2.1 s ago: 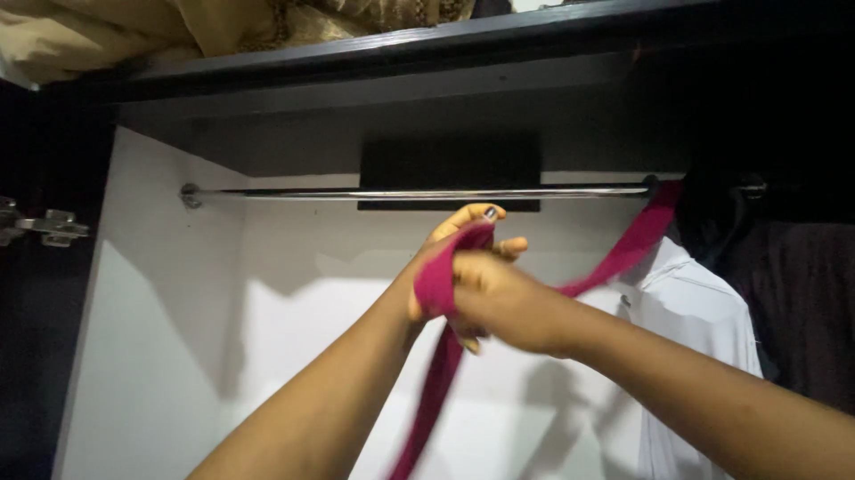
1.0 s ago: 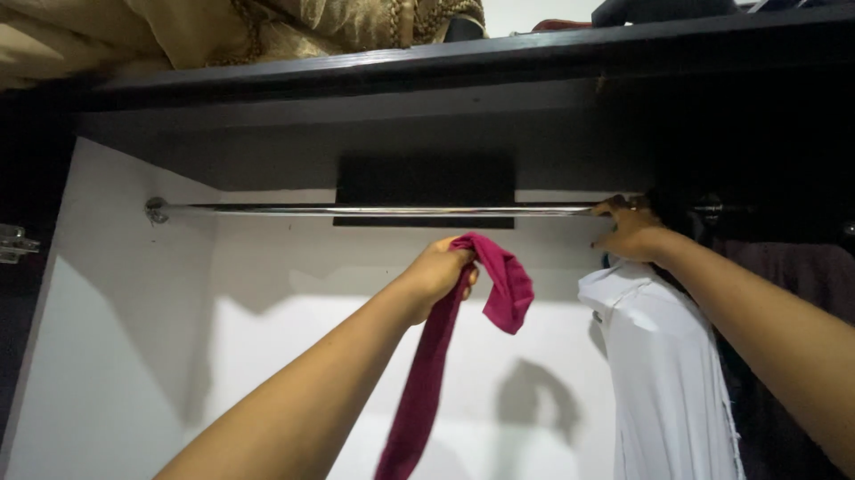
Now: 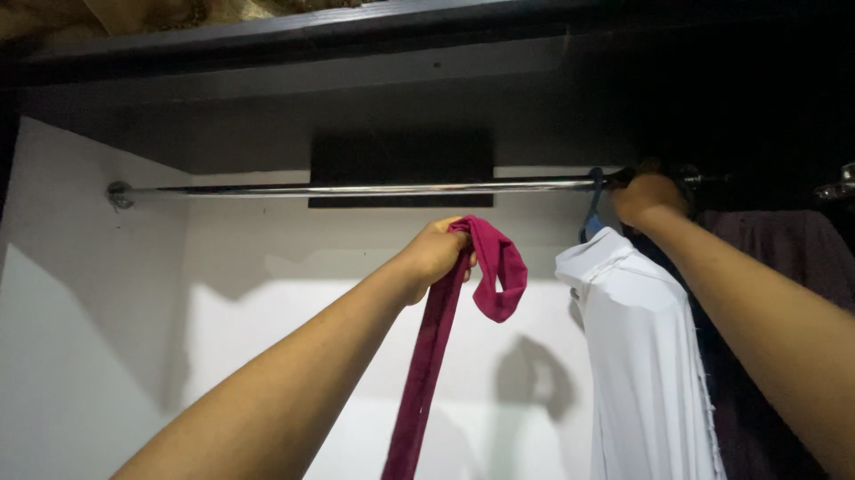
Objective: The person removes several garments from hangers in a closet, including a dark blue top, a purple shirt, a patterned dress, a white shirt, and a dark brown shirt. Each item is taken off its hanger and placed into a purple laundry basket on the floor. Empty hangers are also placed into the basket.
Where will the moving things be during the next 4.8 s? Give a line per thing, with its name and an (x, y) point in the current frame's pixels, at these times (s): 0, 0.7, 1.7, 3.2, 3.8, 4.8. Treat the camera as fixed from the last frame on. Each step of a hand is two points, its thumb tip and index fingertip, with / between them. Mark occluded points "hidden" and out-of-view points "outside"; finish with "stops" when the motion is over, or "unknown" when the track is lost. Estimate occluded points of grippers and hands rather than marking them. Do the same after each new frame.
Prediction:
magenta fabric tie: (450, 287) (488, 287) (348, 295) (401, 271) (415, 278) (466, 309)
black necktie: (628, 176) (555, 213) (466, 293) (483, 277) (484, 288) (433, 388)
left hand: (467, 232)/(484, 246) (497, 201)/(512, 208) (350, 235)/(355, 242) (404, 258)/(399, 270) (421, 270)/(409, 271) (491, 301)/(503, 302)
right hand: (614, 181)/(648, 167) (500, 263)/(506, 264) (580, 275)/(565, 253) (646, 213)/(640, 204) (610, 238)/(607, 233) (452, 358)/(467, 252)

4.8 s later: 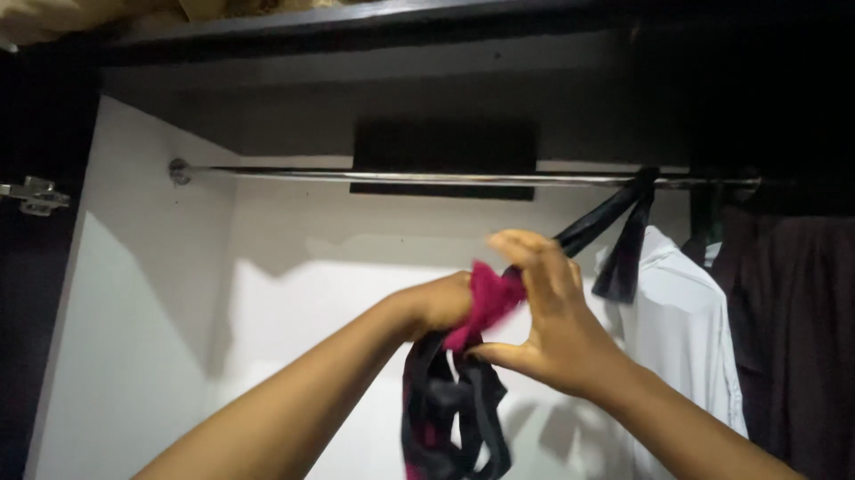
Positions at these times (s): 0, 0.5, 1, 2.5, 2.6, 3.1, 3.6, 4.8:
magenta fabric tie: (486, 304) (409, 318) outside outside hidden outside outside hidden
black necktie: (461, 387) (458, 395) (444, 375) outside outside outside outside hidden
left hand: (513, 296)/(525, 298) (428, 284)/(435, 295) (417, 474)/(425, 462) outside outside unknown
right hand: (474, 354)/(491, 246) (430, 391)/(427, 348) (424, 430)/(423, 420) outside outside outside outside outside

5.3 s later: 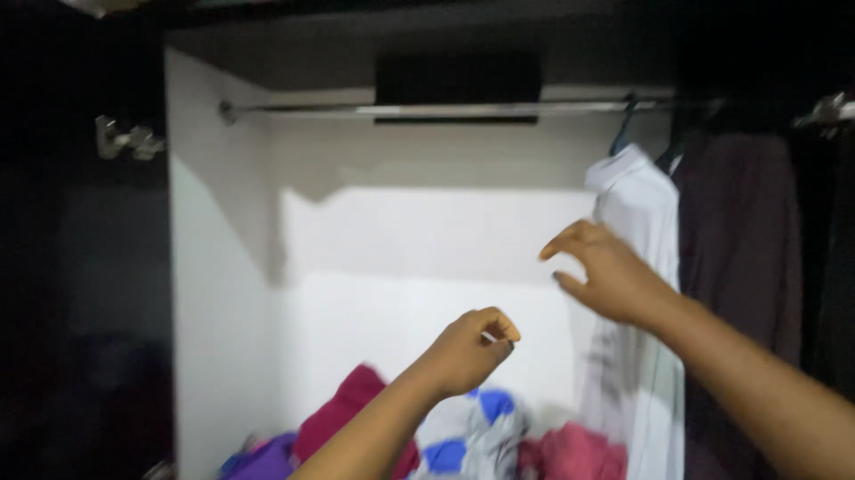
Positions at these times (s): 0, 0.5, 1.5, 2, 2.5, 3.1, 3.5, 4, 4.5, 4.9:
white shirt on blue hanger: (641, 327) (641, 327) (624, 174) (598, 157) (606, 146) (625, 141) (623, 141) (601, 184) (554, 265) (531, 331)
left hand: (506, 347)/(510, 340) (586, 198)/(581, 174) (638, 90)/(601, 82) (597, 89)/(588, 96) (605, 77)/(591, 83) (632, 71)/(602, 85) (630, 59)/(617, 78) (576, 68)/(574, 79) (493, 127)/(498, 130) (443, 187)/(449, 191)
right hand: (558, 280)/(546, 258) (606, 171)/(618, 123) (637, 94)/(614, 102) (659, 83)/(670, 65) (670, 58)/(673, 54) (616, 44)/(628, 15) (648, 8)/outside (587, 137)/(631, 94) (557, 320)/(578, 269) (585, 331)/(604, 341)

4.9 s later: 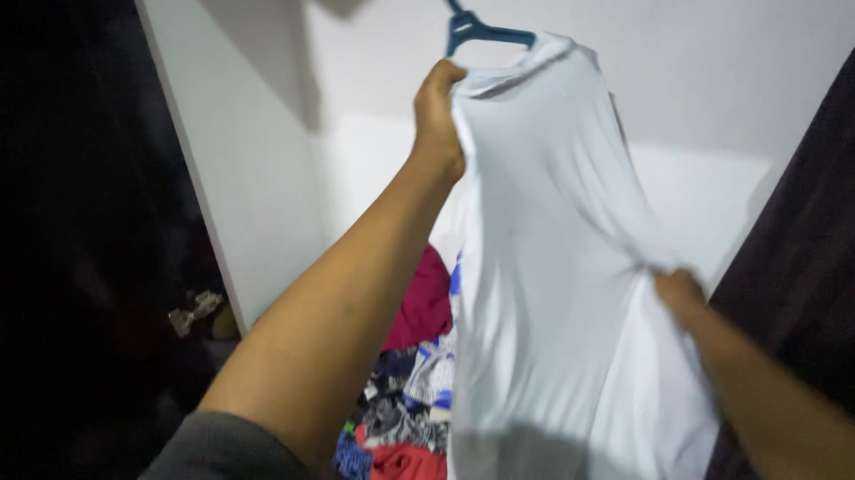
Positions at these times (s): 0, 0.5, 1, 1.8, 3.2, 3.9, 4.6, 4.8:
white shirt on blue hanger: (568, 280) (575, 331) (607, 311) (605, 347) (250, 369) outside outside outside
left hand: (457, 69)/(469, 75) (438, 222)/(447, 222) (503, 243)/(513, 244) (585, 243)/(568, 228) (225, 317)/(263, 306) outside outside outside
right hand: (650, 269)/(674, 282) (684, 183)/(705, 188) (688, 114)/(715, 102) (562, 199)/(570, 170) (336, 333)/(325, 333) outside outside outside

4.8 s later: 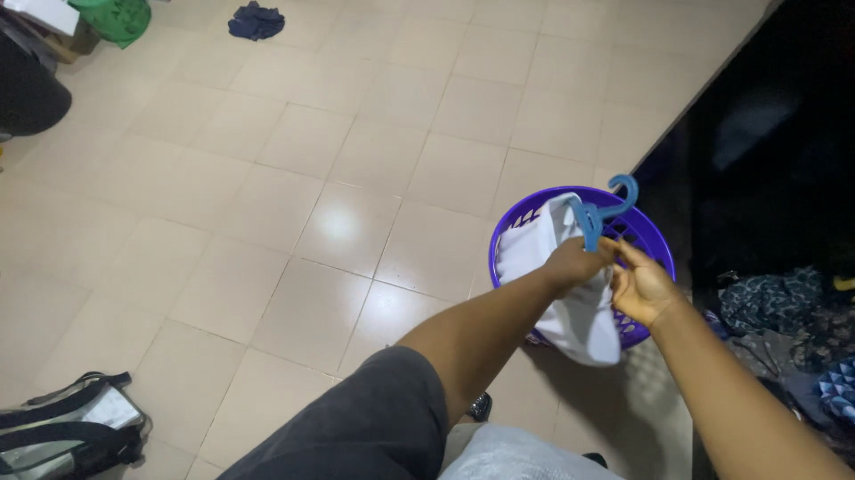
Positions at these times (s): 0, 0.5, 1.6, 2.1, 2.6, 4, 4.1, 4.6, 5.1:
white shirt on blue hanger: (568, 287) (584, 282) (591, 267) stops
left hand: (611, 254)/(618, 254) (583, 243)/(583, 232) (793, 304)/(798, 299) outside unknown
right hand: (621, 241)/(599, 240) (612, 276)/(625, 247) (803, 354)/(794, 328) outside unknown

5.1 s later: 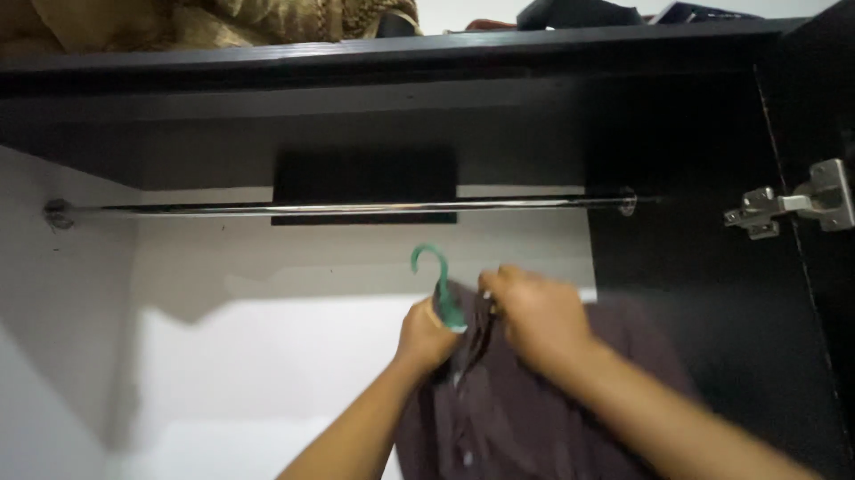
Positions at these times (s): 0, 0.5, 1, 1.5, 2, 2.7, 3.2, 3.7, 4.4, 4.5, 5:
dark brown shirt on green hanger: (534, 400) (460, 460) outside outside outside outside hidden hidden hidden hidden hidden
left hand: (470, 313)/(461, 311) (387, 370)/(377, 371) (332, 445)/(325, 438) outside outside outside unknown
right hand: (496, 306)/(485, 287) outside/(545, 414) outside outside outside outside unknown

